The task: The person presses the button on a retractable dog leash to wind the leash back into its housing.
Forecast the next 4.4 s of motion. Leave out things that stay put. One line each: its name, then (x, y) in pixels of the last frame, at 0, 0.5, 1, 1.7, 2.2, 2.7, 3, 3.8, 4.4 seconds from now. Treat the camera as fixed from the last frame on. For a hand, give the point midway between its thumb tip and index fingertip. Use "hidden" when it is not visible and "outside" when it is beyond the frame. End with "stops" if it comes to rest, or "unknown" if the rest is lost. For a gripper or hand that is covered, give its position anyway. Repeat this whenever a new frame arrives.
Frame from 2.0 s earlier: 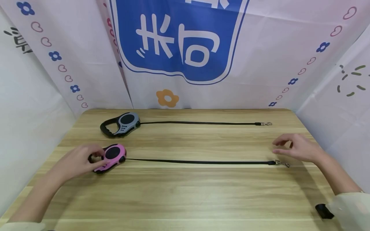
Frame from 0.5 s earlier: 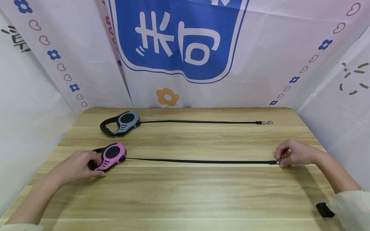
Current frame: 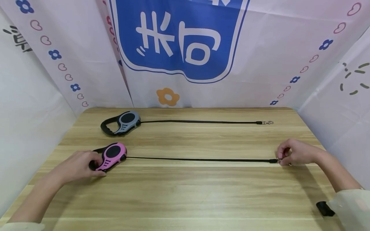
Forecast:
pink retractable dog leash: (114, 153) (114, 153) (114, 153) (114, 151) (114, 150) (113, 147) (110, 147) (106, 150) (106, 150)
left hand: (100, 173) (99, 173) (97, 171) (98, 164) (97, 157) (96, 150) (93, 145) (89, 141) (90, 141)
right hand: (274, 162) (275, 160) (276, 152) (278, 148) (278, 146) stops

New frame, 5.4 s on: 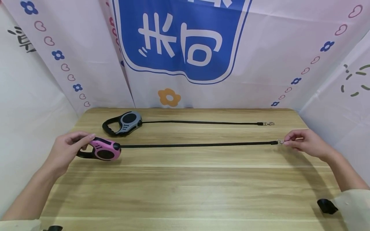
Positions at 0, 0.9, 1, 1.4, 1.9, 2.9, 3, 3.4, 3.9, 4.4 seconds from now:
pink retractable dog leash: (106, 150) (107, 160) (108, 160) (110, 158) (110, 154) (108, 152) stops
left hand: (90, 137) (96, 145) (97, 146) (96, 145) (93, 140) (91, 136) stops
right hand: (280, 142) (283, 134) (283, 133) (285, 134) (285, 136) (284, 137) stops

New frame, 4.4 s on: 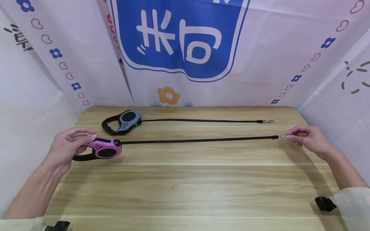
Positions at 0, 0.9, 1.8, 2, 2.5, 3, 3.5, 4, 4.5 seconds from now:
pink retractable dog leash: (106, 149) (112, 146) (116, 147) (117, 147) (118, 146) (118, 146) (119, 147) (123, 146) (125, 142)
left hand: (91, 135) (95, 132) (101, 136) (101, 136) (102, 135) (102, 134) (103, 135) (108, 134) (110, 131)
right hand: (281, 137) (280, 137) (280, 137) (279, 137) (279, 137) (277, 137) (276, 137) (274, 137) (272, 138)

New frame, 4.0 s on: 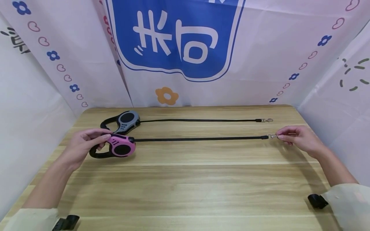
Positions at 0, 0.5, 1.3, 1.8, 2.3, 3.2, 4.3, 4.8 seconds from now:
pink retractable dog leash: (121, 147) (123, 143) (125, 140) (128, 140) (131, 141) stops
left hand: (106, 135) (108, 132) (111, 128) (115, 128) (118, 129) stops
right hand: (272, 136) (271, 137) (270, 136) (268, 136) (268, 136) (267, 134) stops

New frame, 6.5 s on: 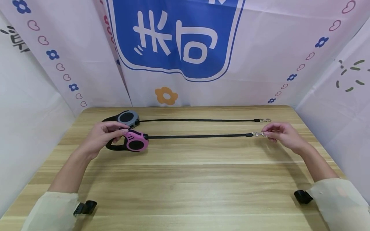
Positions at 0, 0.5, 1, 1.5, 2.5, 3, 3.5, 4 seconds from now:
pink retractable dog leash: (136, 142) (137, 142) (138, 142) (139, 142) (144, 141) (146, 139) (149, 139) (150, 139)
left hand: (124, 130) (125, 130) (127, 130) (127, 130) (132, 129) (133, 128) (137, 128) (137, 128)
right hand: (258, 133) (258, 133) (257, 134) (255, 135) (254, 133) (253, 132) (251, 132) (248, 132)

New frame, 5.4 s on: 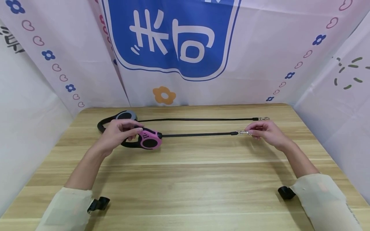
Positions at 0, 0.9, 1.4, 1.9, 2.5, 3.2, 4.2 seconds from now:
right hand: (242, 131) (240, 131) (237, 131) (237, 131) (235, 131) (234, 131) (231, 132)

